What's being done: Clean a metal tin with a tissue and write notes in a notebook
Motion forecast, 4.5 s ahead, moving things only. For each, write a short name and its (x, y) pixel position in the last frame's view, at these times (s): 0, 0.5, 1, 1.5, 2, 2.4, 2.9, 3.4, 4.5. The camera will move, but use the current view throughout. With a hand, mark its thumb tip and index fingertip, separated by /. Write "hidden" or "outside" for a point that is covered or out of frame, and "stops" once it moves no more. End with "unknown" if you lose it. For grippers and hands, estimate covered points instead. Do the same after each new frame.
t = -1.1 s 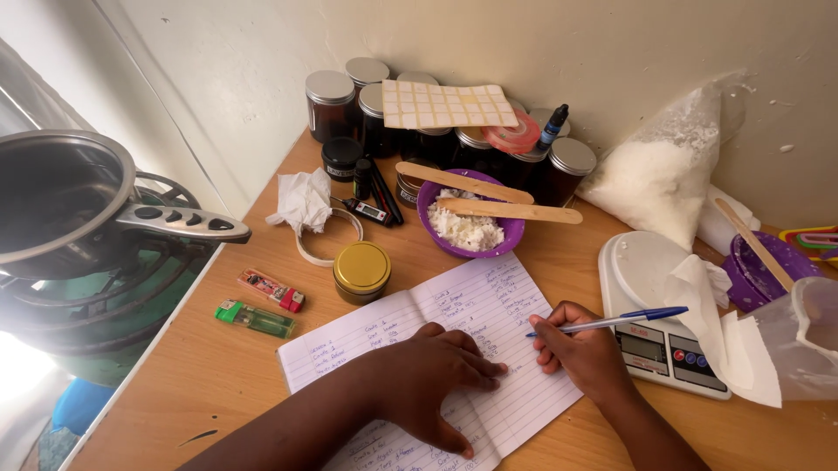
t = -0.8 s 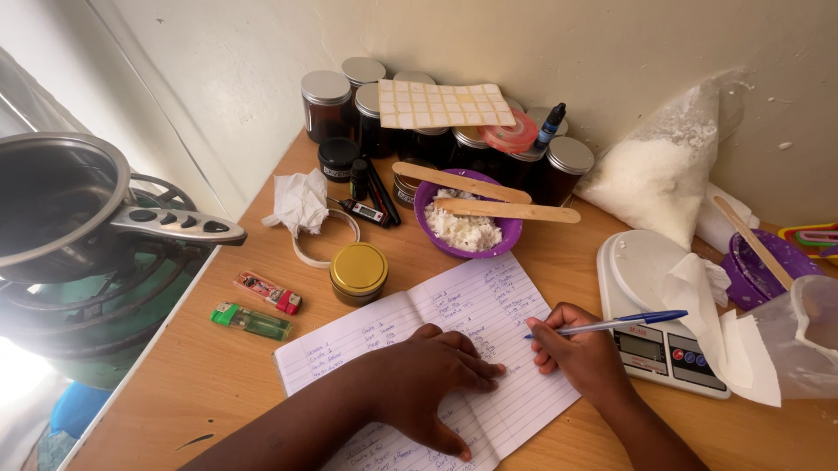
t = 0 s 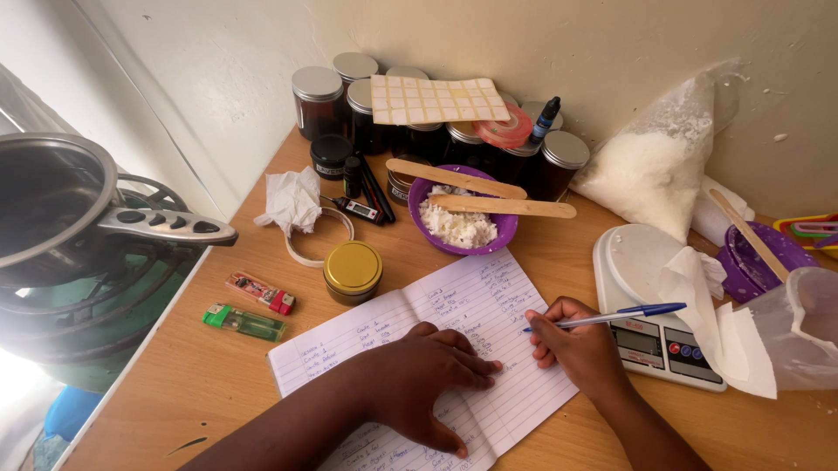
blue ballpoint pen: (605, 318) (608, 316) (610, 316) (613, 318) (618, 316) stops
left hand: (463, 456)/(493, 386) (462, 455)/(493, 387) (462, 456)/(493, 387) (462, 457)/(494, 386) (462, 456)/(493, 386) (462, 457)/(494, 386) (469, 335)/(462, 335) (469, 344)/(457, 348) (466, 353)/(473, 344)
right hand: (529, 312)/(543, 330) (531, 312)/(544, 329) (533, 311)/(545, 328) (536, 310)/(550, 329) (541, 305)/(552, 325) stops

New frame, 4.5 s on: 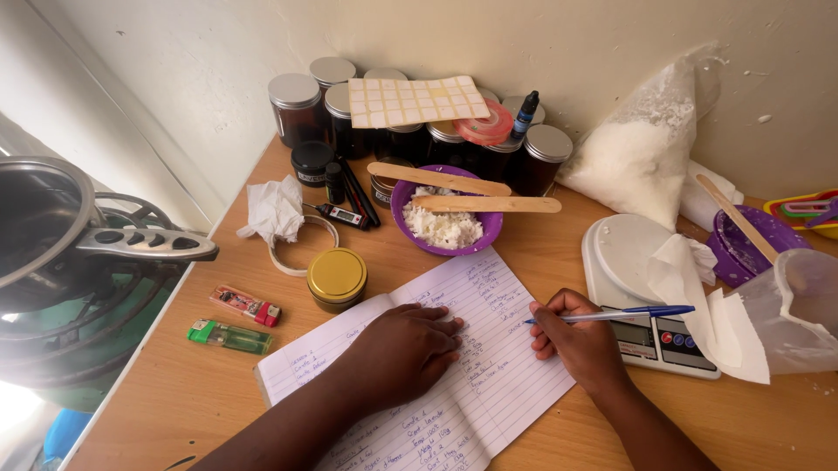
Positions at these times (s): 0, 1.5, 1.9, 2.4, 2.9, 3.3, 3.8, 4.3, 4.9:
left hand: (454, 356)/(462, 346) (434, 359)/(466, 345) stops
right hand: (533, 303)/(545, 323) (522, 317)/(537, 333) (519, 318)/(534, 334) (518, 319)/(532, 335) (520, 319)/(535, 335) (521, 317)/(535, 333) (524, 315)/(539, 331) stops

